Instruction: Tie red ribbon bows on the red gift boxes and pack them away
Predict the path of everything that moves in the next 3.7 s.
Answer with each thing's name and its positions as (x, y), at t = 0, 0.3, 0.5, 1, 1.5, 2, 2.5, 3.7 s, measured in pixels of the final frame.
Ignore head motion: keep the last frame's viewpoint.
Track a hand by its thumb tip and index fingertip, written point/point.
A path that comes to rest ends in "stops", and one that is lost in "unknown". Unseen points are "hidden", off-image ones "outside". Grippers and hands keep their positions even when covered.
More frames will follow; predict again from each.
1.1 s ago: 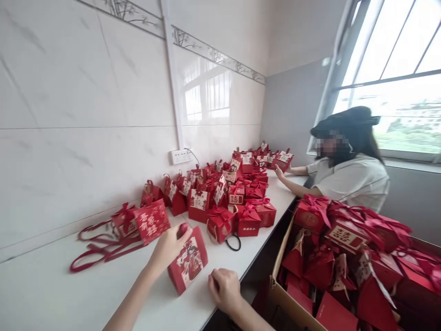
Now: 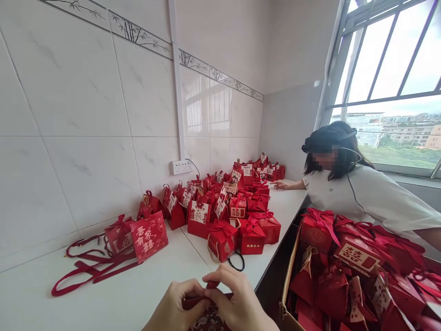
red triangular gift box with cartoon wedding couple: (209, 316) (208, 311) (208, 317) outside outside (274, 277) (240, 290) hidden
left hand: (215, 299)/(207, 309) (211, 299)/(203, 306) (211, 301)/(205, 305) (216, 299)/(213, 305) (211, 277)/(211, 292) outside/(229, 269) outside/(204, 247) unknown
right hand: (209, 290)/(201, 287) (206, 285)/(200, 284) (204, 282)/(199, 283) (226, 303)/(228, 310) (235, 310)/(232, 316) (269, 283)/(244, 265) (268, 247)/(259, 248) unknown

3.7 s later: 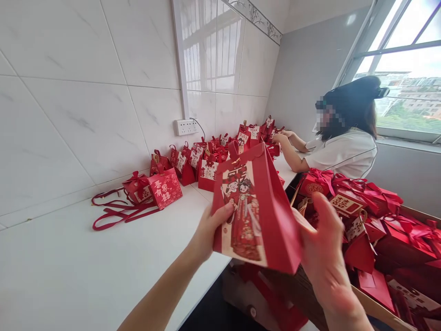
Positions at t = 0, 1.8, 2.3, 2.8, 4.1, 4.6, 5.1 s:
red triangular gift box with cartoon wedding couple: hidden (288, 245) (318, 268) hidden (281, 282) (302, 292) (250, 270)

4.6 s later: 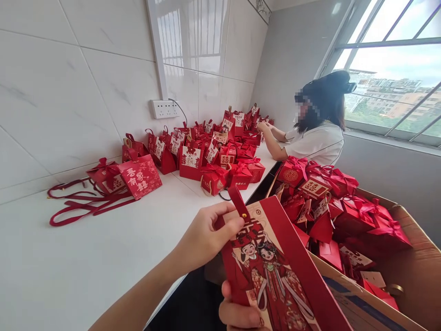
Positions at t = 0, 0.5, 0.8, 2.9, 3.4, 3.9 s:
red triangular gift box with cartoon wedding couple: (272, 271) (226, 255) (250, 240) hidden hidden hidden
left hand: (245, 215)/(246, 224) (209, 182)/(223, 185) (210, 183)/(228, 199) unknown

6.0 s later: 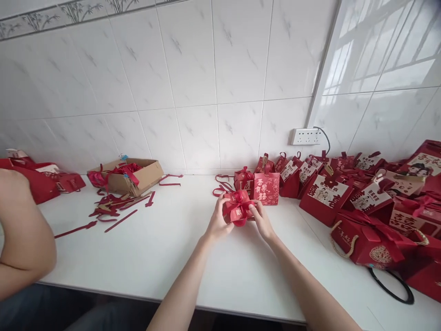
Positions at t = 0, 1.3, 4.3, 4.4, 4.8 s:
left hand: (234, 219)/(229, 199) (234, 210)/(234, 210) (237, 217)/(234, 220) (235, 217)/(233, 221) (237, 225)/(233, 228)

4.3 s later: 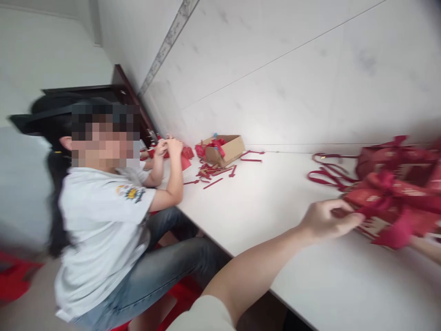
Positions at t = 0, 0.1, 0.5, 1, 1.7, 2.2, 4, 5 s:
small red gift box with ribbon bow and gold cord handles: (386, 211) (386, 208) (386, 200) (367, 209) (382, 220) (420, 281) outside (412, 287)
left hand: (363, 218)/(353, 221) (360, 216)/(350, 222) (362, 231)/(350, 232) (352, 195)/(335, 175) (328, 214)/(311, 193) (288, 208)/(292, 207) (309, 228)/(302, 238) (318, 227)/(318, 245)

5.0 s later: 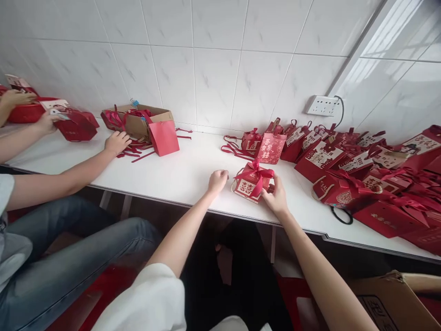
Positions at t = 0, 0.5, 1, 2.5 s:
small red gift box with ribbon bow and gold cord handles: (252, 183) (241, 164) (246, 164) (248, 169)
right hand: (258, 187)/(266, 171) (248, 170)/(250, 153) (251, 170)/(256, 152) (261, 158)/(265, 170)

